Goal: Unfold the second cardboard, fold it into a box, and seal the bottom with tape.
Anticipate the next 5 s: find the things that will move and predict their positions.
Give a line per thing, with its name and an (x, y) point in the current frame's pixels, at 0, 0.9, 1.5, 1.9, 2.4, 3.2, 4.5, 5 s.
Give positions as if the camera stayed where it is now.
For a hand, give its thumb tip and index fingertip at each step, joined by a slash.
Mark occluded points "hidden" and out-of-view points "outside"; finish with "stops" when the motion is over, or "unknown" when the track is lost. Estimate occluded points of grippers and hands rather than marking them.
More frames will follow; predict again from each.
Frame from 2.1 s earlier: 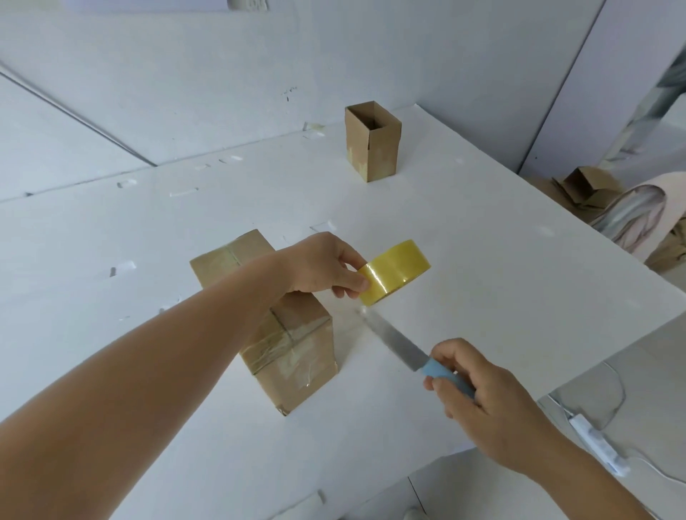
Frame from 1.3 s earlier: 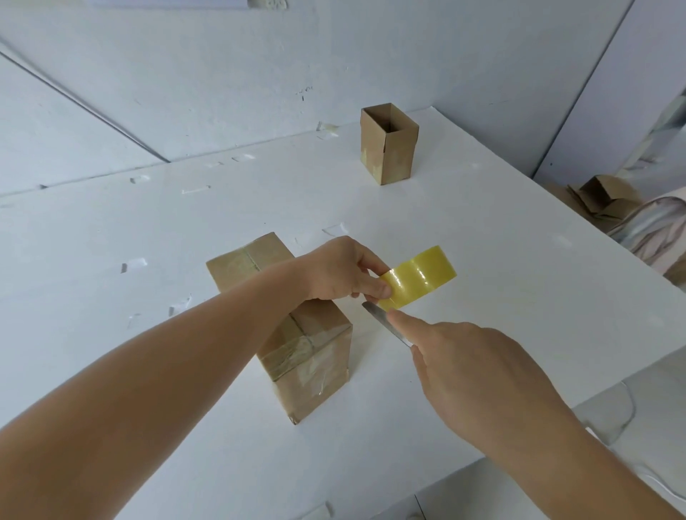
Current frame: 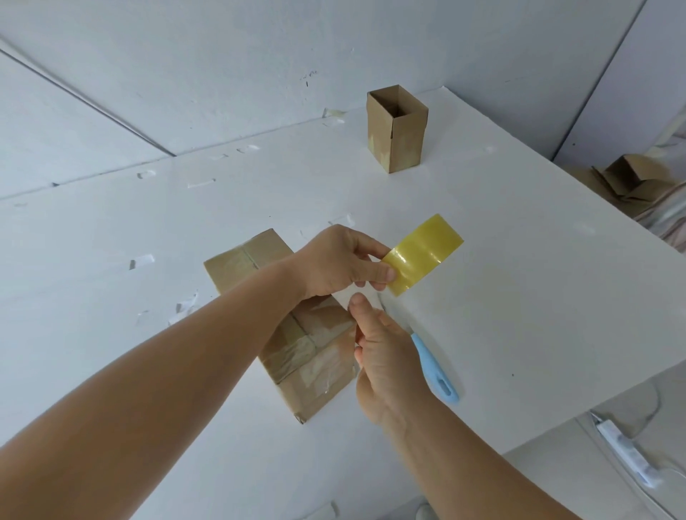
yellow tape roll: (422, 254) (340, 207) (342, 212) (341, 210) (341, 210) (401, 213) (463, 304) (466, 308)
tall narrow cardboard box: (292, 332) (292, 332) (292, 332) (292, 332) (292, 332) (292, 332) (298, 346) (287, 367)
left hand: (398, 272)/(404, 265) (326, 243)/(331, 231) (325, 248)/(332, 237) (326, 248)/(330, 234) (327, 246)/(330, 232) (383, 257)/(389, 232) (345, 368)/(346, 336) (295, 381)/(272, 340)
right hand: (349, 297)/(340, 305) (336, 298)/(340, 312) (332, 291)/(347, 293) (357, 324)/(331, 292) (309, 396)/(352, 317) (386, 234)/(380, 242) (447, 321)/(454, 327) (327, 413)/(329, 325)

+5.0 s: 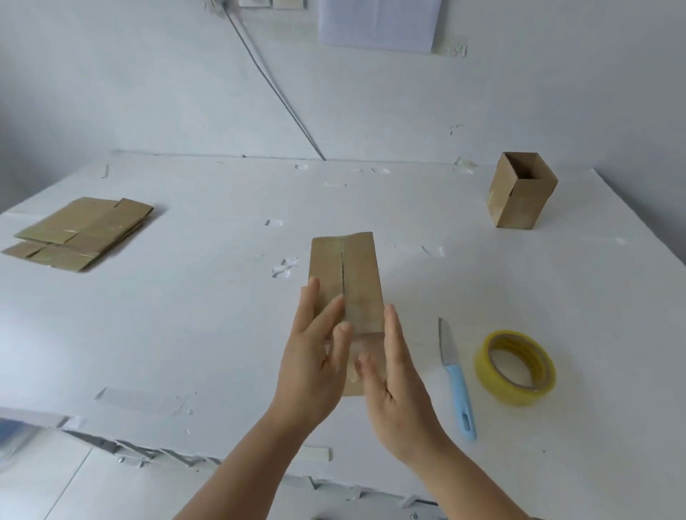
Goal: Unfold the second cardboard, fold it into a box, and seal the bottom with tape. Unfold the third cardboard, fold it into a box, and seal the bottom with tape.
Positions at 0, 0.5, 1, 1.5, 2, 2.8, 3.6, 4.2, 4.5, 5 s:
tall narrow cardboard box: (346, 311) (353, 315) (353, 309) (358, 177) (376, 203) (469, 176) (478, 183) (471, 185) stops
left hand: (348, 319)/(344, 291) (328, 311)/(337, 295) (327, 245)/(326, 262) (349, 233)/(331, 209) (343, 252)/(344, 204) (440, 199)/(450, 187) (457, 205)/(458, 199) (429, 233)/(426, 212) (360, 254)/(355, 235) (131, 322)/(127, 287)
right hand: (360, 347)/(386, 299) (378, 303)/(389, 313) (389, 248)/(396, 251) (381, 203)/(406, 201) (393, 236)/(403, 219) (487, 211)/(493, 191) (485, 223)/(503, 202) (451, 236)/(460, 215) (380, 252)/(387, 227) (173, 321)/(185, 280)

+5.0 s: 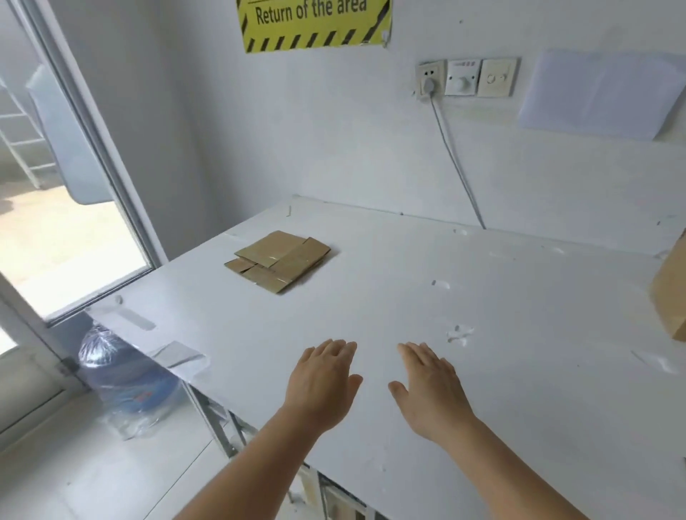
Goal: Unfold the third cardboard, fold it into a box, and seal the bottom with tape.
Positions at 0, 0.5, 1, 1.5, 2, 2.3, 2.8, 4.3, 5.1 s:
wide folding cardboard box: (284, 253) (284, 253) (284, 253) (284, 253) (293, 267) (294, 260) (322, 274) outside outside
left hand: (362, 363)/(357, 328) (234, 351)/(230, 320) (219, 280)/(219, 261) (244, 255)/(245, 242) (252, 261)/(257, 251) (250, 259)/(256, 245) (270, 277)/(279, 255) (665, 410)/(651, 380) outside
right hand: (392, 371)/(401, 333) (265, 354)/(278, 321) (257, 282)/(269, 265) (274, 264)/(291, 255) (278, 267)/(304, 264) (278, 264)/(304, 257) (301, 284)/(331, 277) outside outside

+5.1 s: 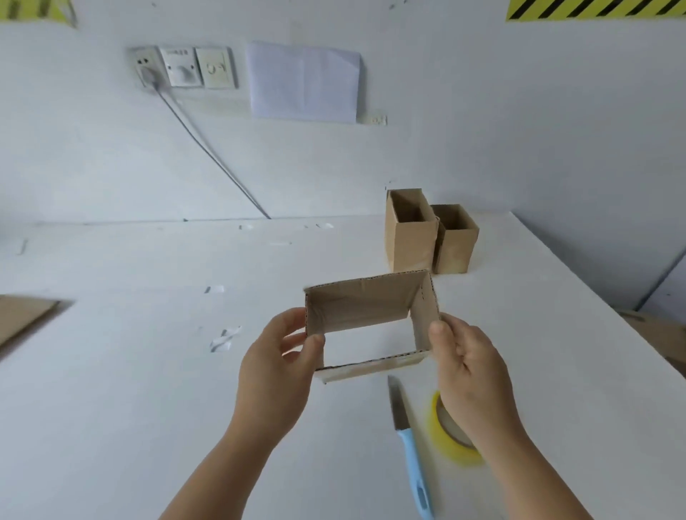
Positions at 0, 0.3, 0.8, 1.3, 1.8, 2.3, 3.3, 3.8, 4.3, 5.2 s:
yellow tape roll: (452, 431) (452, 431) (452, 431) (452, 431) (452, 431) (452, 431) (461, 423) (425, 342) (338, 326) (332, 326)
wide folding cardboard box: (371, 325) (340, 376) (326, 393) (327, 390) (330, 387) (332, 396) (329, 391) (331, 394) (327, 406) (327, 406)
left hand: (315, 333)/(319, 312) (304, 384)/(293, 333) (276, 415)/(280, 378) (271, 398)/(268, 385) (280, 386)/(277, 314) (324, 399)/(315, 345) (349, 393)/(347, 345) (353, 394)/(349, 349) (326, 369)/(299, 323) (296, 351)/(304, 357)
right hand: (433, 319)/(423, 334) (393, 376)/(386, 374) (367, 420)/(376, 372) (370, 397)/(375, 377) (364, 384)/(371, 314) (357, 382)/(353, 351) (480, 461)/(450, 439) (424, 365)/(416, 344) (331, 355)/(334, 333) (313, 365)/(324, 344)

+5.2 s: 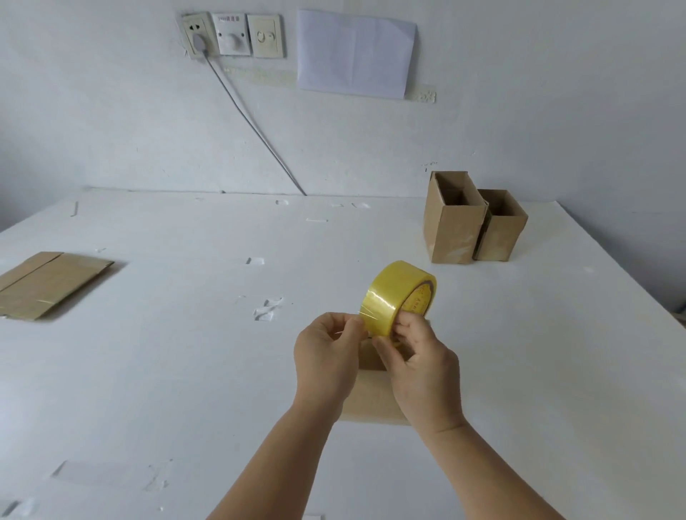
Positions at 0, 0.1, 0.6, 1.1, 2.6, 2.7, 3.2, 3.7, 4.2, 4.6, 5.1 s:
yellow tape roll: (398, 300) (398, 302) (387, 316) (374, 312) (362, 318) (363, 318) (362, 316) (361, 312) (460, 329) (480, 341) (485, 344)
left hand: (356, 322)/(364, 328) (356, 323)/(362, 330) (342, 315)/(345, 330) (336, 320)/(336, 331) (324, 336)/(324, 355) (323, 347)/(310, 369) (364, 367)/(345, 336) (376, 375)/(357, 307) (375, 372)/(344, 291) (374, 377)/(347, 293) (376, 378)/(350, 295)
right hand: (373, 336)/(384, 317) (368, 344)/(380, 320) (393, 322)/(399, 310) (386, 347)/(398, 308) (390, 328)/(400, 286) (390, 329)/(402, 286) (389, 324)/(400, 284) (382, 328)/(392, 285) (466, 319)/(457, 278) (483, 340)/(466, 295) (485, 346)/(465, 302)

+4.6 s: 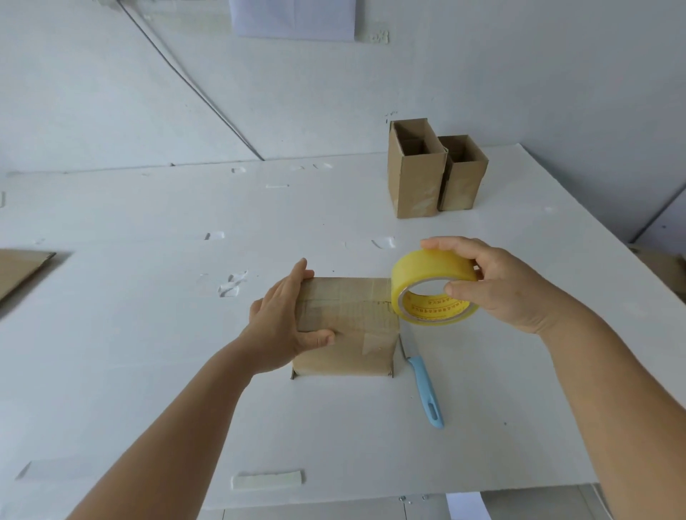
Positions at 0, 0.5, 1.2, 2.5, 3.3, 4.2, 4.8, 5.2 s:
yellow tape roll: (434, 287) (439, 290) (446, 327) (386, 322) (396, 316) (419, 285) stops
knife with blue handle: (419, 370) (419, 370) (419, 370) (419, 370) (419, 370) (419, 370) (438, 360) (435, 351)
wide folding cardboard box: (345, 327) (347, 325) (348, 326) (310, 354) (318, 364) stops
left hand: (338, 336)/(304, 256) (339, 337)/(308, 257) (339, 338)/(312, 261) (381, 346)/(374, 285) (389, 305)/(395, 284) (394, 295)/(401, 296) (401, 295)/(404, 290) (404, 296)/(405, 286)
right hand: (441, 286)/(421, 243) (444, 293)/(420, 250) (447, 329)/(424, 290) (387, 287)/(370, 296) (397, 282)/(390, 282) (442, 327)/(444, 321) (440, 368)/(446, 377) (437, 345)/(453, 372)

